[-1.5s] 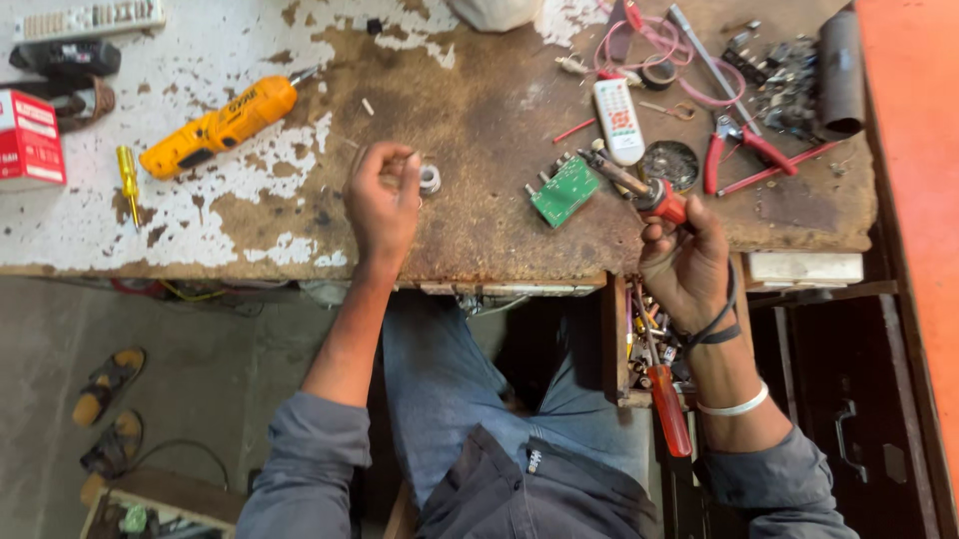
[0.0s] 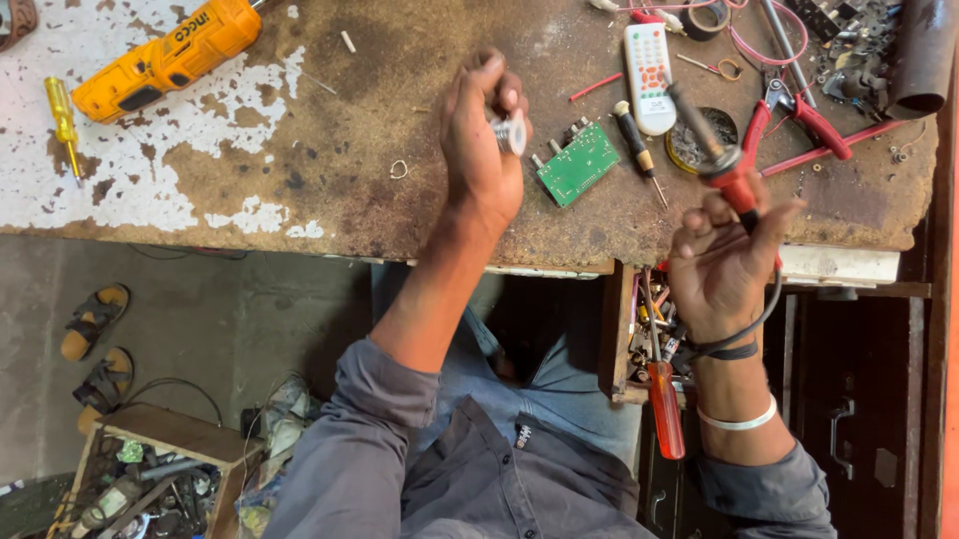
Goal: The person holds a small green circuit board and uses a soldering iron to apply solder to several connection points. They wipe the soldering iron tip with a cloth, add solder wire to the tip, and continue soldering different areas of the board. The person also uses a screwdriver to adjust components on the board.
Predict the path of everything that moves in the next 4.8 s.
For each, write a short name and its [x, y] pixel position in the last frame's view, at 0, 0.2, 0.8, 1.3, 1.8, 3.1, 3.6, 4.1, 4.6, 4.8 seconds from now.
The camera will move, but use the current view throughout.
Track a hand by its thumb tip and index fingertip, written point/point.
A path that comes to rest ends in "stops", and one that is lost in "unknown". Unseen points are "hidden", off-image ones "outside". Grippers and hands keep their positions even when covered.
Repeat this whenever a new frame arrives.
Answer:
red-handled soldering iron: [731, 175] [772, 146] [684, 168] [666, 144] [642, 150] [667, 146] [744, 165] [699, 173] [678, 172] [679, 172]
small solder wire spool: [511, 133] [540, 156] [575, 199] [588, 200] [583, 213] [543, 182] [465, 88] [497, 88] [531, 106] [538, 108]
left hand: [496, 68]/[500, 65] [519, 94]/[525, 97] [550, 119]/[564, 117] [565, 105]/[584, 104] [567, 126]/[577, 117] [515, 118]/[531, 115] [420, 22]/[440, 26] [468, 38]/[500, 64] [503, 70]/[528, 83] [511, 72]/[540, 90]
right hand: [801, 205]/[737, 176] [736, 220]/[736, 194] [582, 217]/[635, 221] [609, 211]/[650, 204] [607, 216]/[641, 206] [603, 205]/[647, 208] [829, 175]/[767, 177] [747, 181]/[720, 192] [734, 174]/[697, 193] [737, 174]/[699, 192]

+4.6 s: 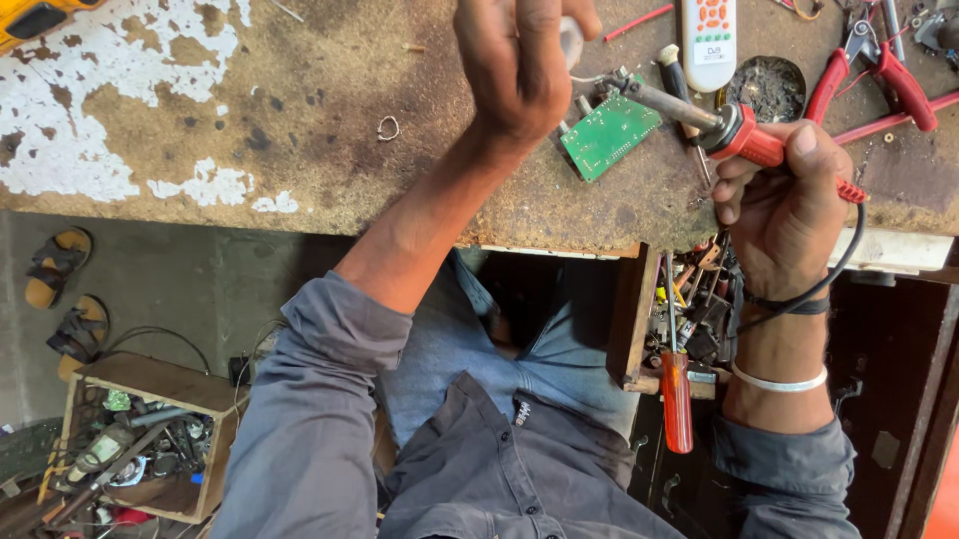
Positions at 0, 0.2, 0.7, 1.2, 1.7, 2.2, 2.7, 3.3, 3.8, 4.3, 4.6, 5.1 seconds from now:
red-handled soldering iron: [739, 135] [741, 134] [742, 139] [795, 132] [871, 145] [782, 187] [736, 205] [721, 219] [714, 219] [740, 212] [751, 198] [769, 194]
small solder wire spool: [569, 42] [578, 43] [576, 47] hidden hidden hidden hidden hidden hidden hidden outside outside
small green circuit board: [610, 133] [610, 133] [610, 133] [610, 133] [610, 133] [613, 131] [616, 124] [616, 131] [618, 130] [617, 133] [644, 130] [669, 127]
left hand: outside/[569, 8] outside/[584, 19] outside/[579, 13] outside/[550, 1] [614, 119]/[599, 101] [593, 163]/[589, 145] [579, 160]/[571, 146] [579, 165]/[566, 166] [582, 161]/[564, 164] [583, 163]/[564, 162] [594, 163]/[590, 150] [609, 159]/[622, 145]
right hand: [812, 145]/[758, 164] [816, 145]/[760, 162] [818, 146]/[765, 164] [865, 148]/[806, 159] [943, 179]/[885, 185] [826, 206]/[837, 204] [768, 237]/[785, 214] [748, 254]/[764, 225] [741, 254]/[755, 226] [768, 241]/[786, 215] [783, 234]/[789, 209] [801, 229]/[806, 201]

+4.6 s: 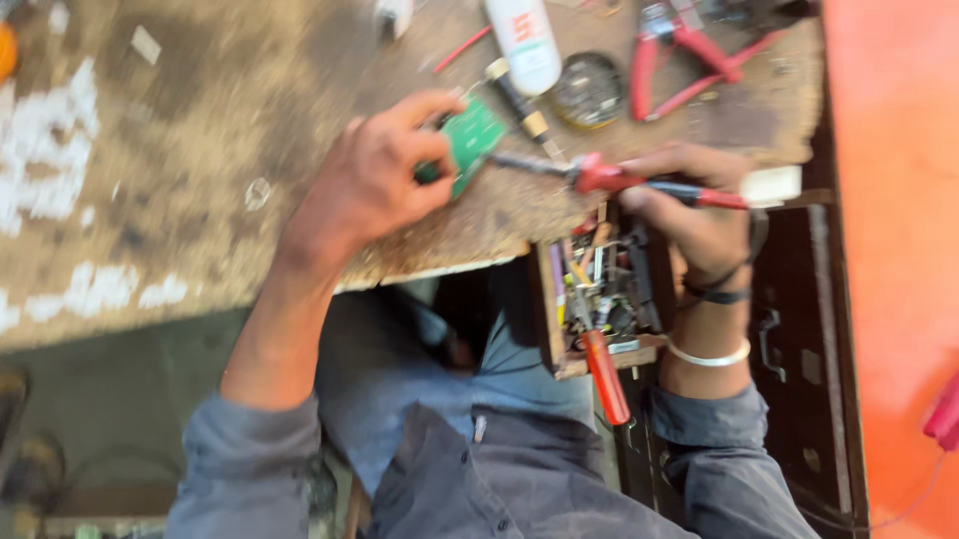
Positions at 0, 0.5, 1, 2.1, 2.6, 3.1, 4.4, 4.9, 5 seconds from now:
red-handled soldering iron: [593, 174] [595, 166] [603, 168] [571, 167] [574, 166] [573, 166] [582, 162] [566, 173] [566, 171]
small green circuit board: [468, 142] [481, 134] [480, 137] [436, 120] [436, 127] [436, 128] [429, 135] stops
left hand: [450, 181]/[440, 171] [461, 174]/[466, 158] [458, 181]/[468, 144] [444, 168]/[426, 132] [445, 169]/[430, 133] [446, 168]/[432, 136] [436, 149]/[429, 146] stops
right hand: [628, 196]/[626, 173] [639, 188]/[635, 164] [645, 193]/[646, 167] [599, 183]/[599, 161] [600, 179]/[601, 161] [600, 176]/[601, 165] [606, 187]/[610, 167] [591, 193]/[597, 176] [590, 187]/[595, 173]

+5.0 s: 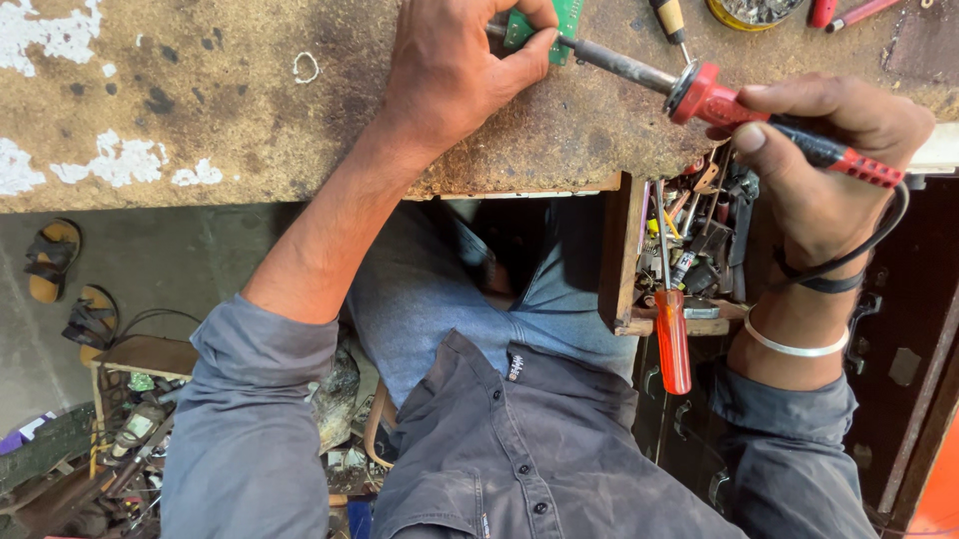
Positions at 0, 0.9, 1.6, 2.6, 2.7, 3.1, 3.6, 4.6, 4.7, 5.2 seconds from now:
red-handled soldering iron: [703, 96] outside outside outside stops
small green circuit board: [548, 18] outside outside [555, 30] [561, 26] [576, 2] [579, 5] outside outside outside
left hand: [553, 44]/[540, 36] [556, 38]/[548, 21] [548, 8]/outside outside [534, 2]/outside [548, 37]/outside [548, 38]/outside [551, 31]/outside [554, 32]/outside [534, 29]/outside
right hand: [742, 121]/[753, 103] outside outside [533, 63]/outside [558, 56]/outside [581, 42]/outside [576, 37]/outside [589, 17]/outside [580, 32]/outside [570, 54]/[594, 28]

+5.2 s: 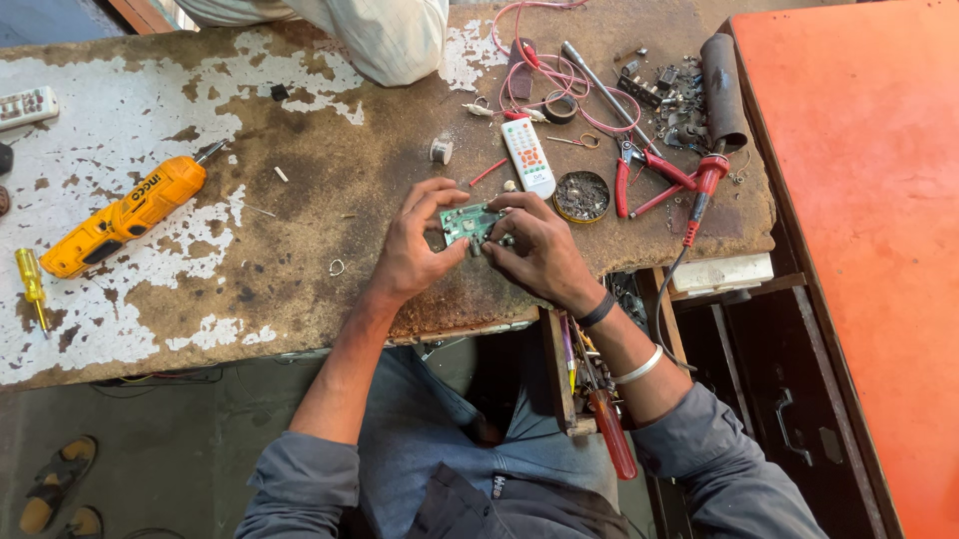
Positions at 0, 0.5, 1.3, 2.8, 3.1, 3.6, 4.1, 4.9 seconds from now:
small green circuit board: [472, 226] [477, 246] [470, 248] [471, 251] stops
small black and cream screwdriver: [509, 187] [509, 187] [509, 187] [495, 201] [486, 203] [464, 200] [456, 201] [460, 208]
left hand: [466, 242]/[466, 199] [470, 247]/[477, 189] [455, 243]/[472, 203] [498, 286]/[487, 201] [501, 289]/[487, 208] [500, 287]/[489, 210] [500, 286]/[487, 205] [494, 282]/[487, 204]
right hand: [489, 252]/[498, 238] [492, 259]/[482, 240] [577, 186]/[582, 184] [512, 227]/[534, 176] [508, 228]/[527, 182] [496, 233]/[500, 190] [479, 230]/[488, 187] [477, 229]/[493, 176]

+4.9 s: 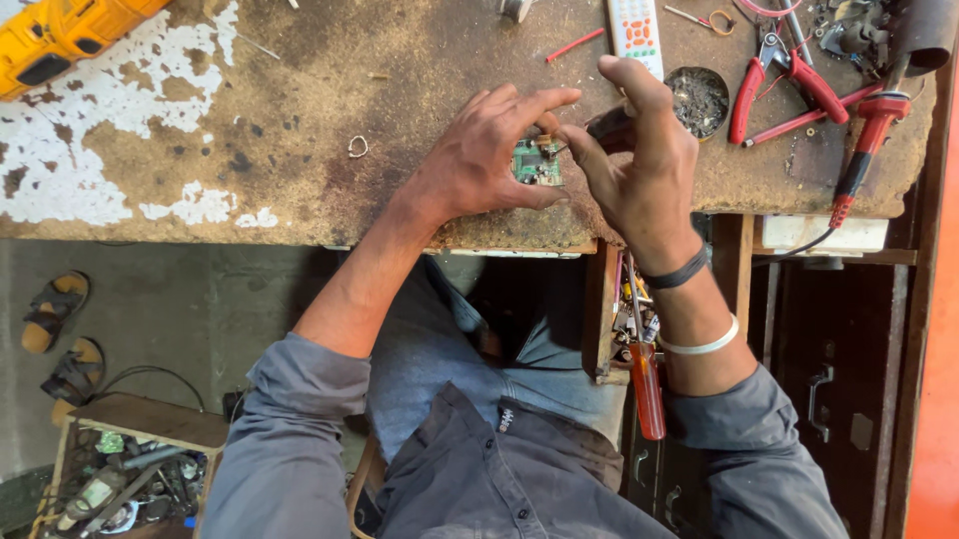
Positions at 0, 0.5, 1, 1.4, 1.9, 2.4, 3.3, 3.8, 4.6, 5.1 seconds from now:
small green circuit board: [536, 162] [525, 162] [532, 162] [527, 167] [527, 162] [529, 160] [530, 162] [527, 169] [515, 162] [515, 162]
small black and cream screwdriver: [602, 126] [665, 102] [611, 131] [577, 137] [583, 110] [594, 113] [583, 123] [561, 140] [586, 116] [589, 122]
left hand: [554, 200]/[574, 95] [555, 215]/[563, 93] [555, 205]/[566, 125] [564, 218]/[556, 134] [564, 208]/[561, 115] [564, 206]/[564, 110] [566, 213]/[561, 114] [562, 217]/[543, 135] [540, 105]/[556, 80] [563, 147]/[567, 131]
right hand: [558, 132]/[608, 58] [621, 110]/[724, 40] [578, 136]/[646, 76] [559, 127]/[591, 63] [567, 116]/[573, 79] [564, 120]/[589, 99] [551, 125]/[593, 67] [562, 145]/[552, 79] [581, 134]/[600, 62] [559, 126]/[598, 67]

